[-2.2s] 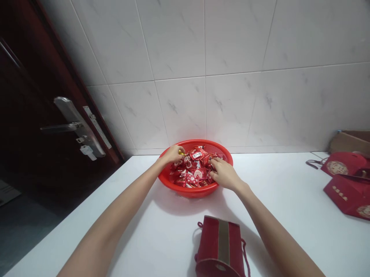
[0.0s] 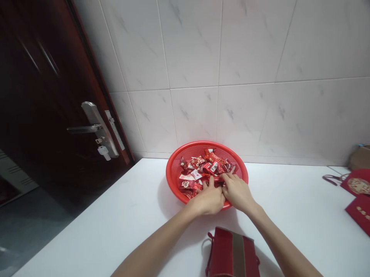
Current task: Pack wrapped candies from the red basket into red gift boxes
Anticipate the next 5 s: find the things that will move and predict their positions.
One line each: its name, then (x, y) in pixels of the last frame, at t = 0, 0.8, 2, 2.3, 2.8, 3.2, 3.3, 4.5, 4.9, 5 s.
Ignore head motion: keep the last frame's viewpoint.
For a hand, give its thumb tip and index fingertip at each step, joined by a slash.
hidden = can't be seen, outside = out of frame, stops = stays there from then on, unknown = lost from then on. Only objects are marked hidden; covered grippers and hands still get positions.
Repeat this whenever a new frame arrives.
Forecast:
red plastic basket: (207, 174) (215, 179) (212, 175) (210, 174) (205, 172) (215, 170) (217, 171) (219, 174) stops
left hand: (225, 196)/(226, 193) (222, 213)/(228, 198) (218, 209)/(227, 197) (217, 209)/(225, 195) (217, 204)/(224, 192) (219, 196)/(227, 184) (219, 190)/(229, 179) (204, 182)/(211, 169) (211, 178)/(221, 161) (210, 187)/(222, 169)
right hand: (227, 185)/(221, 180) (230, 201)/(226, 185) (228, 202)/(228, 185) (228, 203)/(228, 185) (229, 202)/(225, 201) (229, 199)/(227, 206) (229, 199)/(227, 207) (225, 208)/(224, 216) stops

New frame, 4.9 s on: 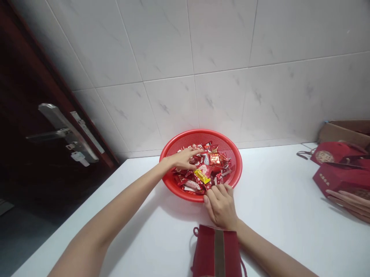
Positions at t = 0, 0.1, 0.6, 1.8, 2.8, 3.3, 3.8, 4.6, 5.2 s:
bunch of red candy packets: hidden hidden hidden hidden hidden (211, 156) (210, 157) (222, 149) (223, 148)
red and white candy packet: hidden hidden hidden hidden hidden (201, 166) (200, 163) (185, 163) (192, 175)
left hand: (196, 170)/(204, 152) (195, 178)/(206, 159) (195, 167)/(197, 156) (188, 163)/(197, 162) (200, 177)/(197, 173) (204, 156)/(204, 154) (200, 155)/(200, 152) (184, 154)/(189, 153) (197, 155)/(204, 156)
right hand: (205, 195)/(207, 201) (205, 195)/(207, 201) (206, 195)/(207, 202) (206, 187)/(206, 195) (205, 188)/(203, 193) (207, 159)/(209, 148) (200, 163)/(207, 155) (214, 152)/(219, 149) (218, 152)/(220, 147)

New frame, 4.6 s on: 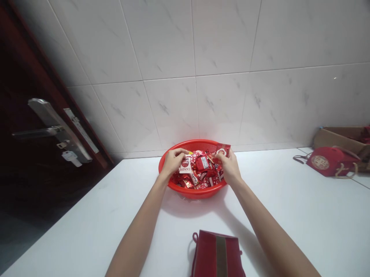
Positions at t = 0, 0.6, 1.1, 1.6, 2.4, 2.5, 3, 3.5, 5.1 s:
bunch of red candy packets: (223, 152) (224, 151) (231, 150) (231, 149) (229, 150) (229, 150) (229, 149) (224, 150) (233, 151)
red and white candy packet: (185, 165) (191, 177) hidden hidden hidden hidden hidden hidden hidden
left hand: (184, 156)/(189, 155) (198, 157)/(204, 158) (196, 172)/(197, 168) (194, 167)/(195, 167) (192, 176)/(192, 171) (196, 174)/(196, 171) (195, 169)/(192, 164) (212, 144)/(205, 148) (201, 167)/(211, 162)
right hand: (215, 155)/(220, 151) (218, 154)/(221, 149) (224, 153)/(228, 149) (223, 153)/(228, 150) (222, 153)/(226, 150) (222, 153)/(226, 150) (222, 153)/(226, 150) (220, 149)/(219, 147) (229, 147)/(232, 151)

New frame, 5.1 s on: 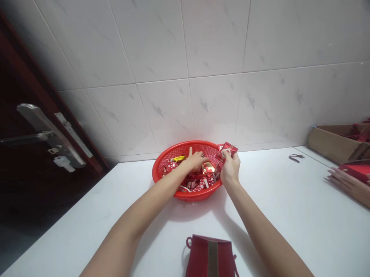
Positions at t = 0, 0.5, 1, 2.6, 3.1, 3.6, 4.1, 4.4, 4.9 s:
left hand: (197, 169)/(207, 163) (192, 170)/(198, 164) unknown

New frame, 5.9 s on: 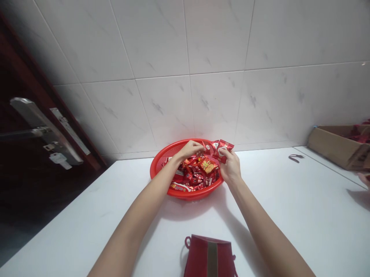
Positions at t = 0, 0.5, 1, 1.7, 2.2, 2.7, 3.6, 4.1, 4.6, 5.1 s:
bunch of red candy packets: (221, 149) (218, 149) (219, 148) (216, 147) (225, 151) (231, 150) (230, 151) (226, 154) stops
left hand: (205, 152)/(199, 155) (211, 153)/(201, 157) (198, 162)/(201, 164) (197, 161)/(198, 162) (189, 170)/(196, 166) (198, 167)/(197, 171) (189, 174)/(185, 177) (185, 188)/(191, 188) (194, 168)/(186, 173) (177, 164)/(188, 160)
right hand: (218, 149)/(223, 149) (216, 150)/(220, 148) (215, 149)/(219, 147) (217, 149)/(219, 146) (228, 155)/(229, 151) (235, 153)/(235, 150) (231, 153)/(233, 150) (226, 157)/(229, 154) (226, 156)/(227, 152) (226, 157)/(227, 152)

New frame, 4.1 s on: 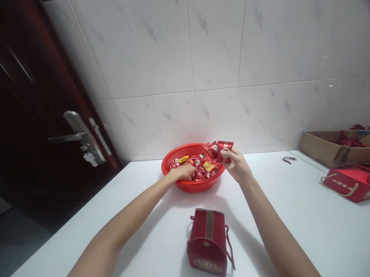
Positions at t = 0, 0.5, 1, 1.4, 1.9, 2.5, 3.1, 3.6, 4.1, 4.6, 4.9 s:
dark red gift box with gold stripe: (208, 242) (208, 242) (208, 242) (208, 242) (208, 242) (208, 242) (209, 240) (202, 241) (178, 245) (177, 240) (189, 219)
bunch of red candy packets: (220, 150) (220, 150) (219, 150) (221, 149) (222, 149) (212, 155) (209, 167) (209, 172) (211, 175) (223, 167) (225, 164)
small red candy with gold emblem: hidden hidden hidden hidden hidden hidden (212, 221) (216, 227) (189, 223) (184, 227) (195, 203)
left hand: (190, 182)/(195, 182) (197, 163)/(191, 167) (183, 162)/(192, 160) (194, 162)/(196, 159) (200, 161)/(194, 161) (204, 154)/(205, 159) (210, 216)/(205, 228) (214, 221)/(198, 232) (191, 220)/(173, 231) (187, 224)/(170, 236) (197, 199)/(186, 209)
right hand: (220, 151)/(222, 150) (220, 151)/(221, 149) (219, 152)/(221, 149) (222, 151)/(224, 149) (222, 150)/(223, 148) (211, 158)/(211, 154) (208, 175)/(203, 167) (208, 180)/(205, 175) (211, 183)/(207, 179) (224, 173)/(219, 166) (228, 170)/(222, 163)

